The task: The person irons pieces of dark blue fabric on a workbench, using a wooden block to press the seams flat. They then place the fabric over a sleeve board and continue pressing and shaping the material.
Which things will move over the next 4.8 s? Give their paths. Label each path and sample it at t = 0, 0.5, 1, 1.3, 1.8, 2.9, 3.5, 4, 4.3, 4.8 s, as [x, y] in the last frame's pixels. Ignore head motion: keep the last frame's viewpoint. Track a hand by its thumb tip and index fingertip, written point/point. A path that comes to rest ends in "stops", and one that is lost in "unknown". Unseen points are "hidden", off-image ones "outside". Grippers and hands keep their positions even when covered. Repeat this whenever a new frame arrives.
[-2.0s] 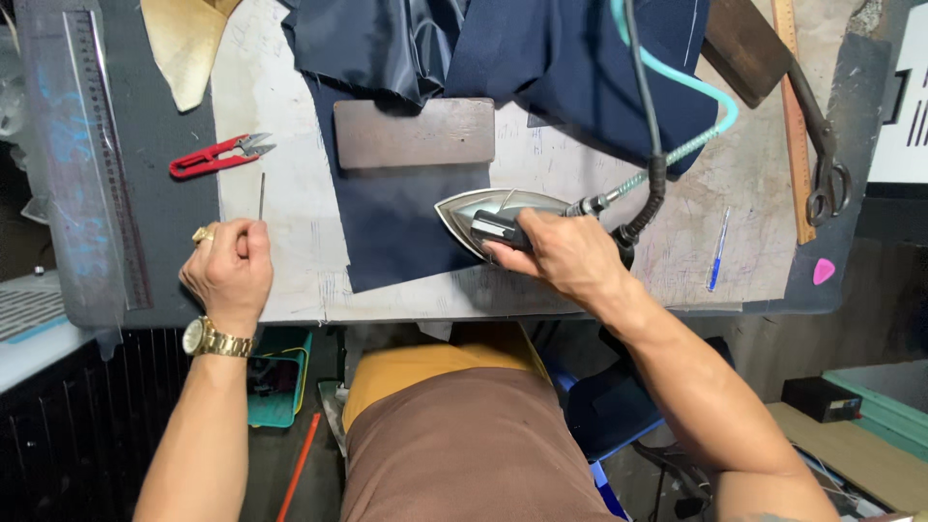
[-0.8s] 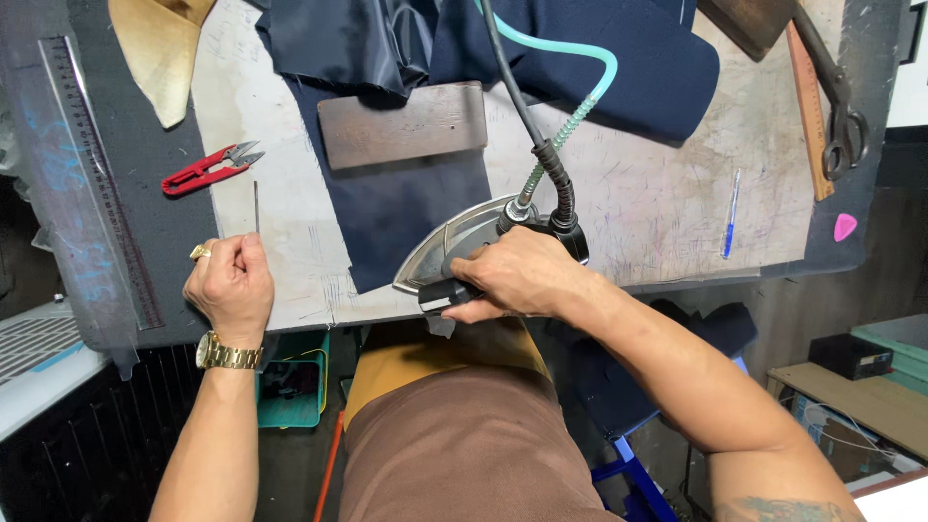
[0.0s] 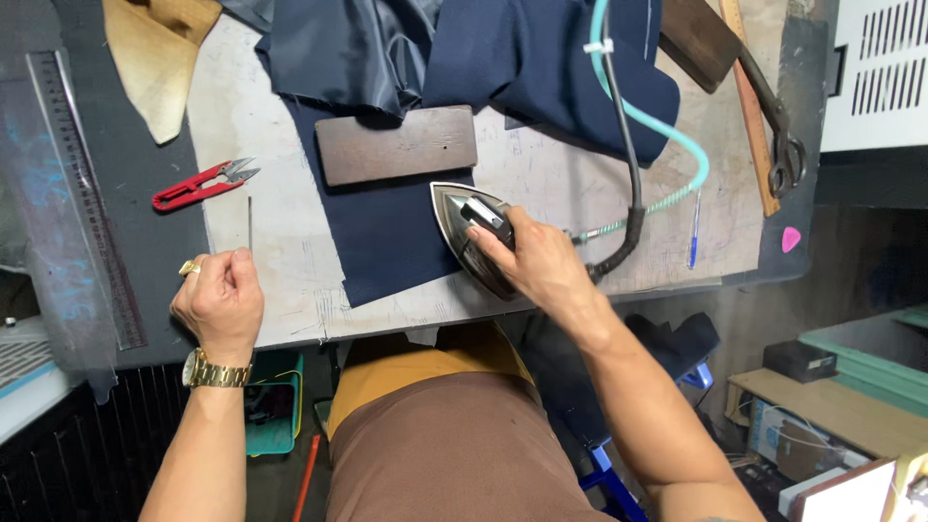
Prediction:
steam iron with black handle: [486, 239] [456, 210] [466, 231] [469, 243] [470, 249] [487, 239] [490, 237] [492, 226] [473, 199] [481, 258]
dark wooden pressing block: [396, 145] [396, 145] [396, 145] [396, 145] [396, 145] [396, 145] [405, 140] [340, 189] [164, 277] [143, 292]
left hand: [237, 248]/[239, 269] [235, 249]/[238, 268] [223, 255]/[238, 265] [222, 255]/[238, 266] [221, 255]/[238, 266] [222, 253]/[236, 265] [405, 175]/[405, 139] [338, 234]/[319, 189] [201, 311]/[147, 293] [182, 308]/[125, 301]
right hand: [472, 231]/[502, 232] [430, 244]/[465, 221] [441, 288]/[472, 252] [443, 304]/[475, 266] [447, 311]/[478, 272] [477, 231]/[500, 221] [482, 225]/[506, 223] [483, 211]/[507, 217] [450, 206]/[477, 192] [449, 317]/[479, 275]

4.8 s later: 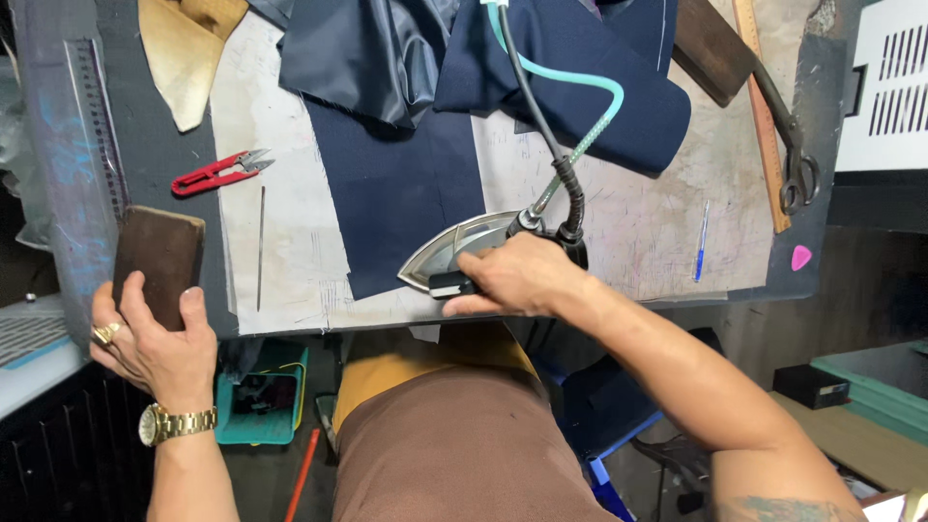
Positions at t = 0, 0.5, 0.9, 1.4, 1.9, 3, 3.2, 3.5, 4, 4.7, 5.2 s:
steam iron with black handle: [483, 257] [463, 271] [482, 240] [479, 185] [476, 248] [465, 264] [467, 264] [504, 267] [607, 267] [636, 248] [769, 136]
dark wooden pressing block: [157, 270] [156, 267] [154, 267] [156, 267] [156, 267] [154, 268] [158, 268] [133, 275] [450, 260] stops
left hand: [192, 288]/[139, 277] [189, 288]/[140, 277] [188, 287]/[138, 277] [188, 286]/[138, 278] [188, 286]/[139, 278] [188, 287]/[137, 277] [200, 295]/[140, 278] [187, 296]/[119, 276] [466, 287]/[475, 252] [884, 441]/outside unknown
right hand: [447, 312]/[480, 273] [422, 334]/[456, 291] [472, 240]/[491, 219] [458, 186]/[485, 181] [441, 293]/[482, 261] [423, 317]/[464, 283] [426, 319]/[465, 283] [474, 320]/[511, 287] [594, 304]/[617, 286] [633, 243]/[642, 253] [841, 75]/[812, 110]

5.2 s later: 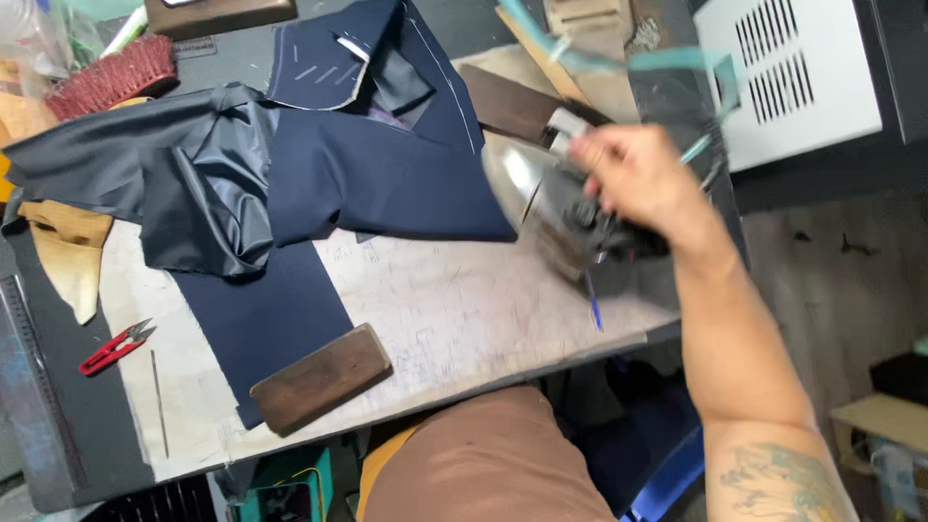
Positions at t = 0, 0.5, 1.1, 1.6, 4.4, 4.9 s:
steam iron with black handle: [566, 196] outside outside stops
right hand: [573, 138]/[576, 169] outside [523, 291]/[521, 286] [504, 377]/[508, 367] [463, 337]/[464, 317] [462, 336]/[464, 315]

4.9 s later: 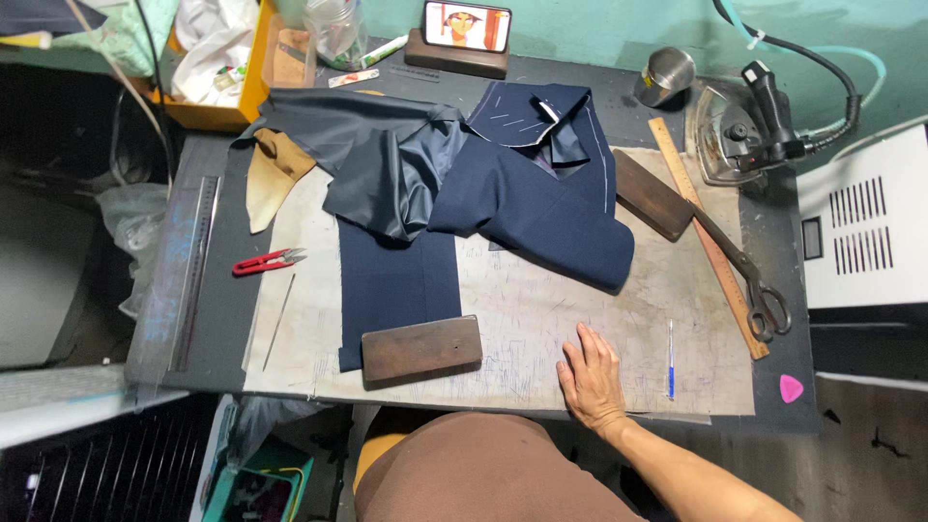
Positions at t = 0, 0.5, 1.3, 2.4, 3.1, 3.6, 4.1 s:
right hand: [559, 363]/[564, 347] [563, 366]/[566, 346] [585, 379]/[593, 376] [579, 342]/[480, 317] [574, 344]/[486, 339] [581, 355]/[487, 354] [491, 364]/[483, 396]

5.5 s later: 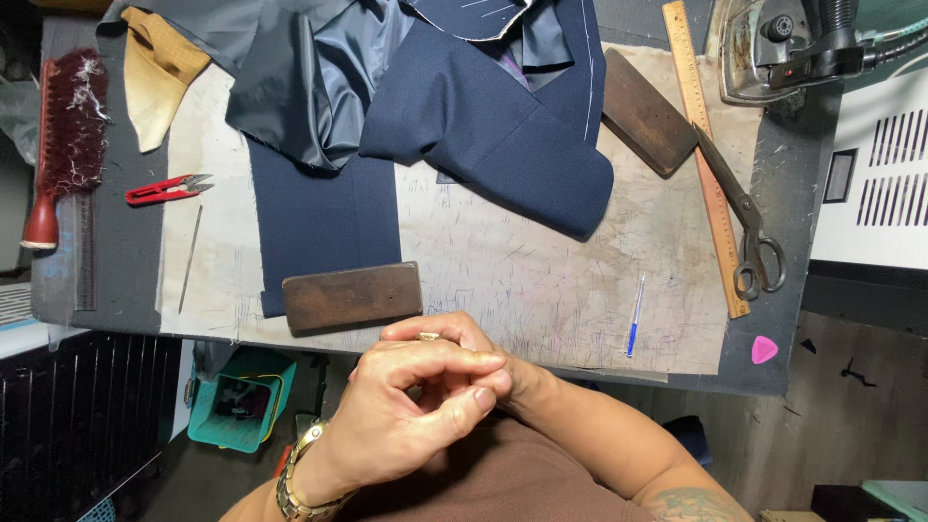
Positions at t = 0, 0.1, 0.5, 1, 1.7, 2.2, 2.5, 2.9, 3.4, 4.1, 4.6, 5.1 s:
dark wooden pressing block: [352, 297] [352, 297] [352, 297] [352, 297] [352, 297] [353, 292] [378, 310] [427, 348] [497, 321] [521, 295] [562, 299] [562, 299]
left hand: [495, 392]/[499, 367] [495, 391]/[501, 369] [491, 389]/[501, 366] [484, 395]/[491, 378] [456, 351]/[477, 349] [359, 330]/[355, 280] [369, 341]/[376, 302] [408, 320]/[410, 311] [367, 245]/[378, 236] [430, 325]/[445, 311] [308, 329]/[309, 306] [244, 307]/[243, 292]
right hand: [409, 370]/[384, 338] [410, 369]/[383, 340] [441, 379]/[386, 339] [414, 380]/[386, 338] [426, 395]/[448, 390] [484, 285]/[484, 270] [441, 337]/[444, 305] [440, 375]/[439, 336] [495, 351]/[515, 319] [509, 329]/[532, 302] [440, 327]/[444, 316] [446, 305]/[451, 290]

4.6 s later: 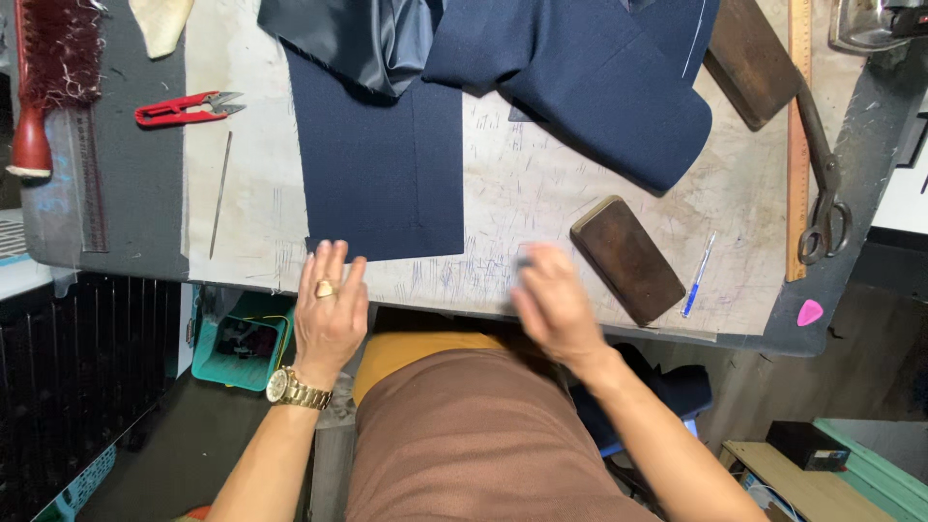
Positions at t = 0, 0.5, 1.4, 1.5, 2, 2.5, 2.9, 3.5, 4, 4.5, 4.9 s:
dark wooden pressing block: [626, 260] [626, 260] [626, 260] [626, 260] [626, 260] [666, 247] [702, 250] stops
navy jacket piece with satin lining: [451, 55] [451, 55] [451, 55] [451, 55] [451, 55] [451, 55] [451, 55] [461, 33] [459, 61] [466, 68] [468, 71]
left hand: [360, 284]/[364, 259] [287, 257]/[286, 240] [313, 239]/[308, 240] [353, 249]/[357, 244] [341, 287]/[319, 254] [379, 160]/[379, 132] [406, 133]/[415, 122] [392, 165]/[426, 168] [413, 209]/[412, 209] [437, 214]/[435, 221] [355, 53]/[349, 64]
right hand: [507, 286]/[513, 275] [514, 263]/[523, 247] [539, 267]/[548, 256] [516, 269]/[520, 261] [548, 269]/[555, 253] [637, 261]/[673, 244] [651, 89]/[666, 67] [544, 105]/[546, 76] [657, 179]/[662, 173] [681, 103]/[724, 72] [687, 110]/[724, 91]

